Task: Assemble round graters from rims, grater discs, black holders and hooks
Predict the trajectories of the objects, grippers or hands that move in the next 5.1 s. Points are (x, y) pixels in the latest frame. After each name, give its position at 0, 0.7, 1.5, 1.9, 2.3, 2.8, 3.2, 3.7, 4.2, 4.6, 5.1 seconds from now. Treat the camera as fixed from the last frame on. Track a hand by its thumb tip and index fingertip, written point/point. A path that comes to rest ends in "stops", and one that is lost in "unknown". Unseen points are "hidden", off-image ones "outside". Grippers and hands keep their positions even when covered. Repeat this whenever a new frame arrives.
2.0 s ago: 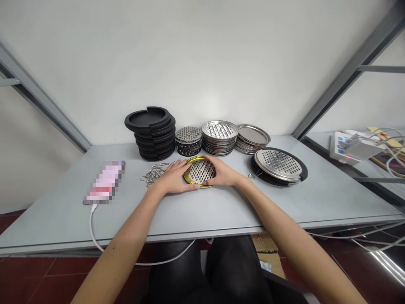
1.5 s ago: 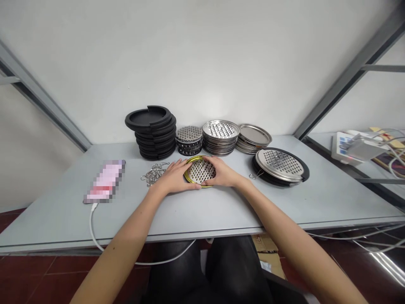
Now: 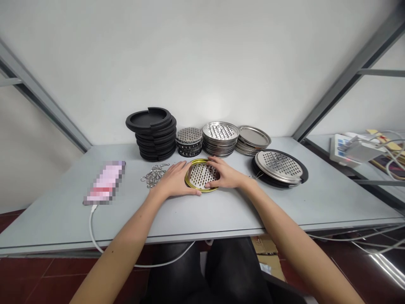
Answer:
gold-rimmed round grater base: (202, 176) (204, 180) (204, 180) (204, 180) (204, 180) (204, 179) (202, 174) (211, 178) (208, 182) stops
left hand: (201, 196)/(197, 163) (198, 200)/(201, 164) (201, 199)/(198, 163) (201, 199)/(199, 165) (201, 199)/(198, 163) (202, 198)/(198, 163) (205, 193)/(195, 162) (201, 175)/(197, 166) (203, 181)/(199, 167) (203, 179)/(200, 169) (205, 188)/(200, 169)
right hand: (207, 188)/(204, 164) (210, 180)/(208, 164) (211, 178)/(209, 171) (216, 175)/(209, 172) (217, 173)/(209, 170) (217, 170)/(211, 167) (220, 169)/(212, 168) (219, 167)/(210, 167) (211, 173)/(203, 170) (209, 174)/(202, 171) (204, 179)/(200, 167)

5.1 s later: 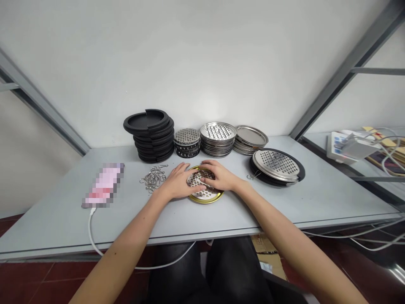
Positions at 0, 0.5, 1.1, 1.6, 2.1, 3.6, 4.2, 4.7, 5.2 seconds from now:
left hand: (203, 188)/(198, 169) (198, 208)/(197, 168) (199, 205)/(198, 168) (199, 205)/(198, 168) (198, 205)/(197, 168) stops

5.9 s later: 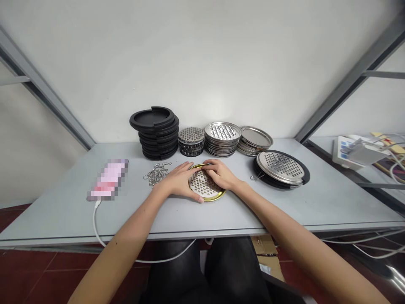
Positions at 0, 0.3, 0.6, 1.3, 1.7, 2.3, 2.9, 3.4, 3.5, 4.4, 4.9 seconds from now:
right hand: (208, 170)/(200, 170) (208, 169)/(200, 170) (209, 168)/(200, 169) (207, 167)/(201, 170) (206, 168)/(200, 169) (205, 170)/(200, 170) (205, 172)/(201, 165) (204, 172)/(200, 161) (204, 172)/(201, 157) (204, 172)/(200, 160) (204, 172)/(200, 162)

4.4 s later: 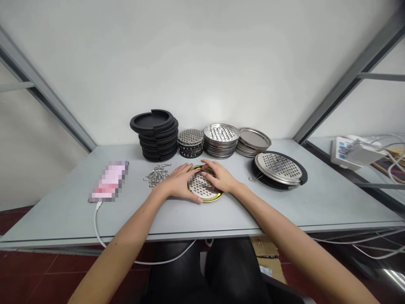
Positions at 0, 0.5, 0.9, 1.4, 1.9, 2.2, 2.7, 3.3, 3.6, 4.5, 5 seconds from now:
gold-rimmed round grater base: (206, 184) (206, 183) (206, 184) (206, 183) (206, 184) (205, 185) (205, 185) (205, 185) (205, 180) (203, 175) (203, 175)
right hand: (203, 173)/(199, 161) (203, 173)/(199, 163) (203, 173)/(200, 168) (203, 173)/(200, 170) (205, 172)/(201, 171) (206, 171)/(201, 171) (207, 171)/(201, 170) (206, 172)/(200, 167) (209, 167)/(205, 163) (212, 166)/(209, 163) (211, 167)/(208, 168)

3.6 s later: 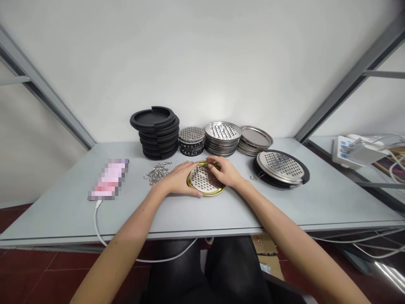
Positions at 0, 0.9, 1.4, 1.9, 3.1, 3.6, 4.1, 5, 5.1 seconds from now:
right hand: (210, 166)/(206, 161) (213, 164)/(210, 161) (212, 166)/(208, 167) (212, 167)/(208, 167) (214, 165)/(211, 160) (215, 163)/(211, 161) (227, 156)/(222, 157) (252, 142)/(248, 142) (252, 142)/(248, 142)

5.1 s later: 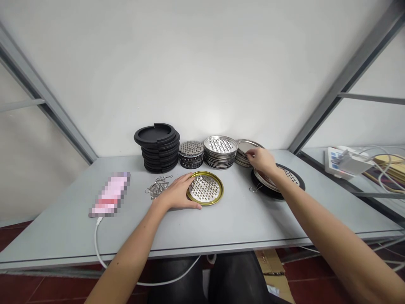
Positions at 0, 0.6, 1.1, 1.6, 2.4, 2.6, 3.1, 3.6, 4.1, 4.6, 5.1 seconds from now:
silver perforated grater disc: (221, 144) (221, 144) (219, 145) (220, 144) (220, 143) (219, 143) (220, 142) (220, 135) (209, 161) (207, 165) (203, 166)
left hand: (201, 210)/(197, 177) (202, 210)/(197, 177) (202, 210)/(197, 177) (202, 210)/(197, 177) (202, 210)/(197, 176) (202, 210)/(198, 176) (202, 210)/(198, 177) (202, 210)/(198, 177) (205, 208)/(194, 166) (201, 186)/(188, 155) (199, 180)/(186, 155)
right hand: (249, 155)/(246, 155) (229, 154)/(226, 153) (230, 152)/(226, 153) (231, 149)/(226, 149) (233, 148)/(225, 148) (231, 150)/(224, 151) (231, 148)/(225, 151) (235, 144)/(231, 145) (230, 155)/(227, 158) (228, 160)/(224, 159) (217, 176)/(217, 156)

